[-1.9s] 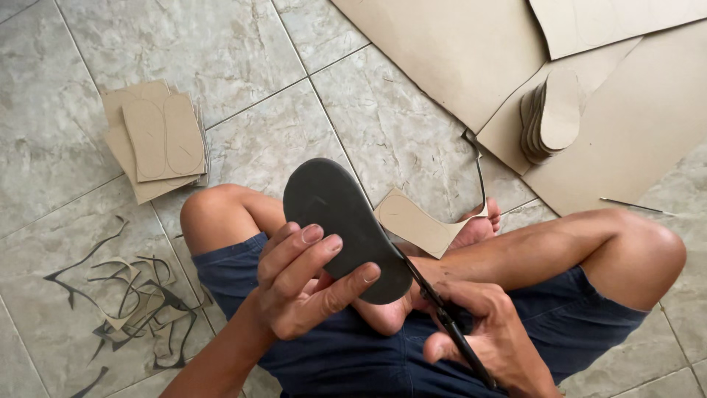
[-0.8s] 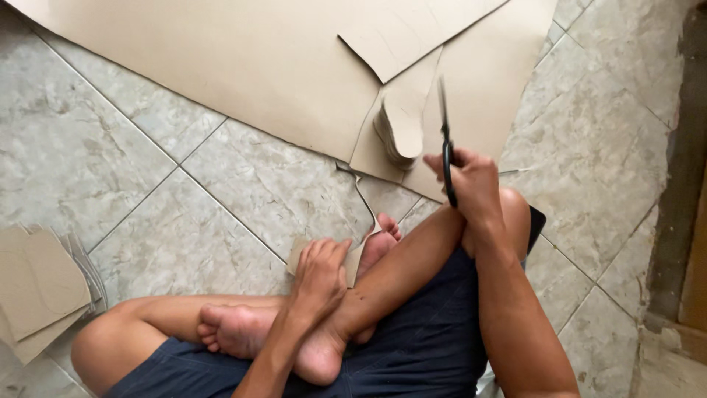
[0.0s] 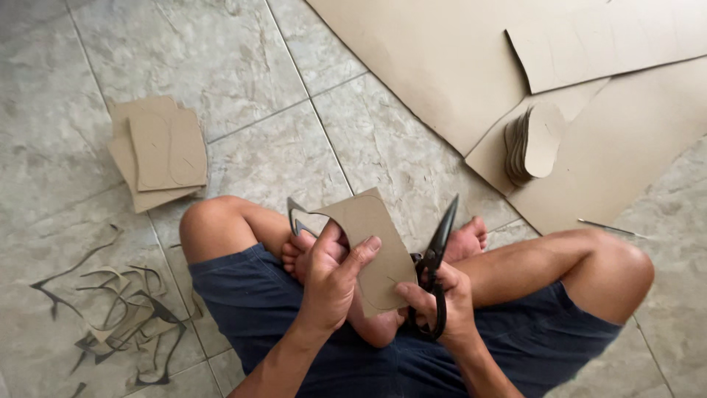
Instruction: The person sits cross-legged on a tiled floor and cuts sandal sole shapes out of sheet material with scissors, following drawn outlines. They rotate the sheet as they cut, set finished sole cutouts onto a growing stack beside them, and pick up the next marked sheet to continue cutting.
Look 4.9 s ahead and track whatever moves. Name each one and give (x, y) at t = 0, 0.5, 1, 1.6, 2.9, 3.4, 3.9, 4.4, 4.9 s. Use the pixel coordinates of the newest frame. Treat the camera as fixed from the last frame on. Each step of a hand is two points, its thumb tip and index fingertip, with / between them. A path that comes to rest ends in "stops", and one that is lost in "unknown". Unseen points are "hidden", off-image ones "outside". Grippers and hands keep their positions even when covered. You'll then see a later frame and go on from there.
black scissors: (432, 263) (431, 305) (441, 304) (426, 309) (423, 316) (424, 319) (418, 322) (423, 310) (429, 318)
tan and black piece with one sole outline: (373, 249) (359, 257) (381, 268) (382, 302) (375, 321) (367, 330) (343, 328) (336, 285) (344, 288)
left hand: (372, 243)/(371, 223) (354, 247)/(357, 234) (359, 244)/(372, 230) (383, 265)/(393, 268) (384, 279)/(394, 286) (388, 295)/(388, 311) (385, 300)/(355, 307) (374, 271)/(370, 262) (387, 275)/(389, 285)
right hand: (401, 289)/(406, 282) (409, 318)/(401, 324) (424, 324)/(405, 313) (412, 314)/(403, 260) (402, 333)/(402, 316) (410, 344)/(405, 302) (406, 355)/(404, 338) (409, 333)/(398, 298) (424, 348)/(405, 315)

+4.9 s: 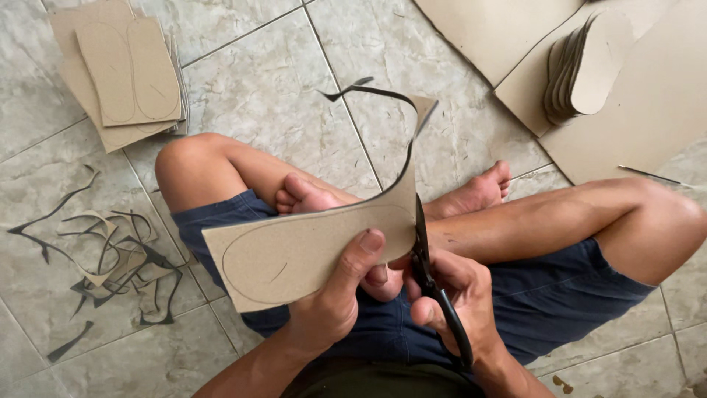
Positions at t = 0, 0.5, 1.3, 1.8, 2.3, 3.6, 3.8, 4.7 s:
black scissors: (425, 276) (433, 278) (419, 277) (425, 281) (424, 286) (438, 289) (437, 285) (430, 280)
tan and black piece with one sole outline: (313, 252) (322, 244) (310, 207) (337, 180) (344, 205) (389, 273) (390, 276) (379, 296)
thin curved offcut strip: hidden (450, 128) (473, 174) (496, 206) (485, 212) (472, 195) (467, 190) (461, 194)
left hand: (376, 231)/(379, 242) (379, 242)/(391, 240) (368, 242)/(382, 241) (351, 201)/(363, 212) (360, 221)/(362, 240) (384, 257)/(393, 281) (383, 258)/(393, 281) (379, 275)/(389, 287)
right hand: (417, 312)/(398, 270) (440, 320)/(412, 266) (416, 324)/(402, 287) (421, 325)/(407, 291) (400, 321)/(408, 295) (406, 304)/(404, 275) (399, 307)/(401, 273) (409, 306)/(399, 275)

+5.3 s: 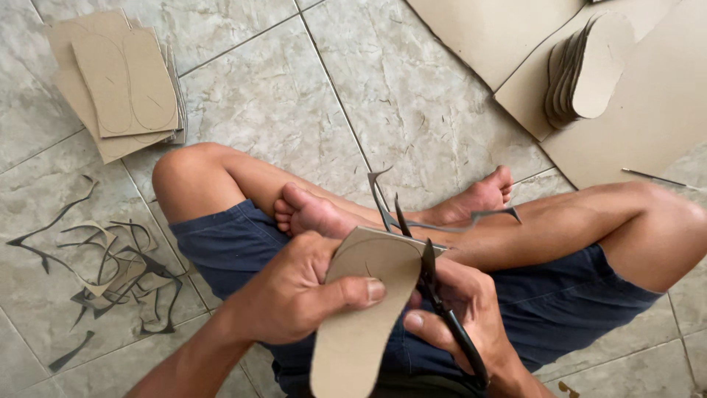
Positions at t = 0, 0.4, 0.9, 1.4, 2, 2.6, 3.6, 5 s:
black scissors: (432, 293) (422, 269) (425, 285) (426, 294) (418, 294) (417, 303) (445, 218) (460, 227)
tan and black piece with one sole outline: (362, 315) (338, 252) (325, 257) (318, 262) (312, 250) (309, 250) (401, 220) (400, 211)
thin curved offcut strip: (425, 227) (387, 174) (371, 156) (360, 161) (408, 153) (412, 157) (340, 125) (340, 125)
left hand: (370, 294)/(393, 301) (407, 267)/(397, 232) (358, 247)/(369, 234) (364, 258)/(378, 249) (356, 269)/(371, 256) (339, 280)/(367, 279) (389, 244)/(399, 224) (383, 228)/(397, 209)
right hand: (412, 319)/(409, 295) (407, 315)/(400, 274) (413, 325)/(401, 291) (424, 335)/(404, 299) (414, 344)/(407, 313) (413, 359)/(416, 323) (437, 241)/(407, 243) (422, 248)/(416, 231)

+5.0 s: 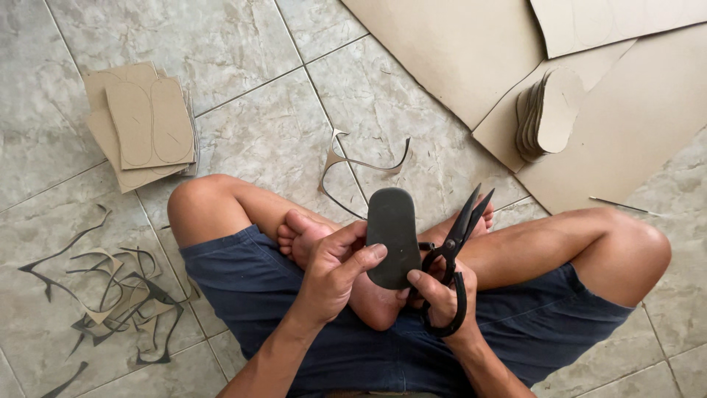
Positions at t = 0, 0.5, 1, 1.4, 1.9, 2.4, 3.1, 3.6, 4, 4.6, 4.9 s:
black scissors: (449, 252) (442, 243) (431, 266) (429, 270) (463, 257) (599, 167) (517, 178) (401, 224) (417, 229) (401, 261) (415, 261)
tan and black piece with one sole outline: (393, 238) (397, 244) (389, 277) (381, 279) (397, 256) (565, 105) stops
thin curved offcut strip: (337, 160) (337, 160) (337, 160) (337, 160) (337, 160) (337, 160) (147, 134) (161, 236) stops
tan sheet with two sole outlines: (150, 122) (150, 122) (150, 122) (150, 122) (150, 122) (150, 122) (150, 122) (150, 122) (151, 115) (301, 137) (334, 140)
left hand: (378, 251)/(390, 234) (364, 230)/(385, 220) (381, 253)/(386, 250) (375, 255)/(383, 245) (389, 239)/(395, 224) (397, 217)/(396, 188) (182, 191)/(178, 174) (159, 213)/(116, 200) (164, 145)/(128, 153) (341, 192)/(339, 194) (366, 209)/(372, 218)
right hand: (415, 272)/(408, 257) (424, 272)/(422, 271) (419, 280)/(425, 251) (414, 287)/(432, 266) (427, 282)/(427, 262) (572, 162)/(568, 176) (500, 191)/(508, 185) (396, 254)/(393, 235) (414, 238)/(402, 245) (405, 271)/(391, 277) (418, 292)/(390, 259)

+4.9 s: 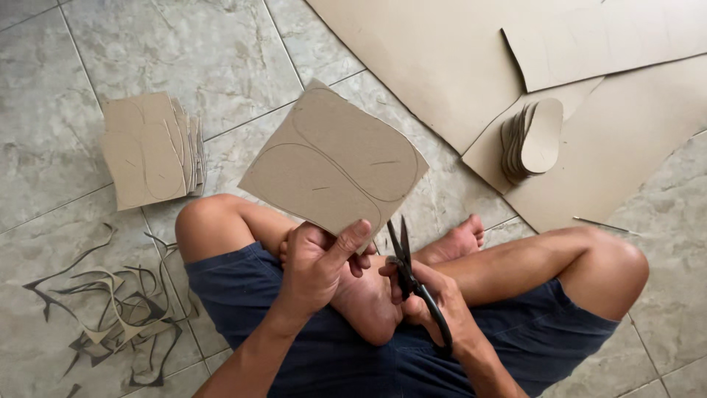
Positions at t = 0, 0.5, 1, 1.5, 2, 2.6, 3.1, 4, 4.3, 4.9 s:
black scissors: (408, 276) (408, 286) (405, 291) (404, 302) (410, 310) (414, 303) (418, 310) (414, 311) (412, 310) (407, 318)
tan sheet with two sole outlines: (335, 164) (359, 185) (353, 186) (347, 213) (361, 233) (371, 252) (370, 258) (371, 296) (360, 302) (341, 326)
left hand: (363, 226)/(368, 236) (369, 244)/(363, 277) (364, 250)/(355, 285) (345, 251)/(349, 266) (360, 276)/(369, 296) (365, 259)/(373, 272) (345, 254)/(349, 273) (363, 278)/(362, 264) (361, 275)/(369, 276) (365, 297)/(366, 304)
right hand: (411, 304)/(384, 276) (406, 317)/(384, 258) (393, 328)/(392, 295) (390, 323)/(396, 312) (387, 321)/(387, 303) (401, 320)/(402, 299) (394, 324)/(399, 311) (403, 328)/(405, 317) (399, 335)/(402, 325) (392, 347)/(395, 331)

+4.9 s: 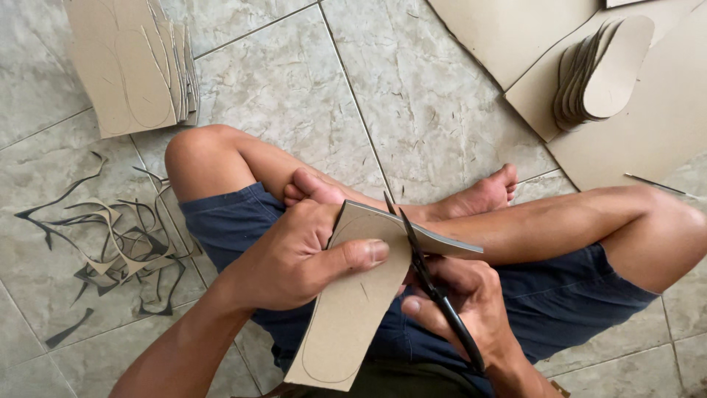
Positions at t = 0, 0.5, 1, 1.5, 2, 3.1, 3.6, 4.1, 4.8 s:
black scissors: (424, 274) (432, 263) (430, 274) (432, 273) (429, 278) (423, 274) (425, 285) (425, 293) (436, 290)
tan sheet with two sole outlines: (353, 287) (343, 247) (333, 261) (328, 255) (324, 239) (331, 201) (343, 210) (361, 233) (383, 260)
left hand: (383, 255)/(382, 261) (372, 214)/(381, 215) (379, 255)/(394, 227) (376, 245)/(395, 236) (370, 242)/(382, 245) (334, 209)/(343, 210) (348, 216)/(356, 219) (367, 237)/(374, 232) (384, 255)/(398, 256)
right hand: (406, 303)/(410, 285) (409, 301)/(414, 283) (425, 311)/(409, 260) (428, 316)/(412, 269) (421, 321)/(408, 284) (422, 317)/(401, 269) (417, 328)/(408, 287) (402, 308)/(415, 296) (410, 303)/(420, 290)

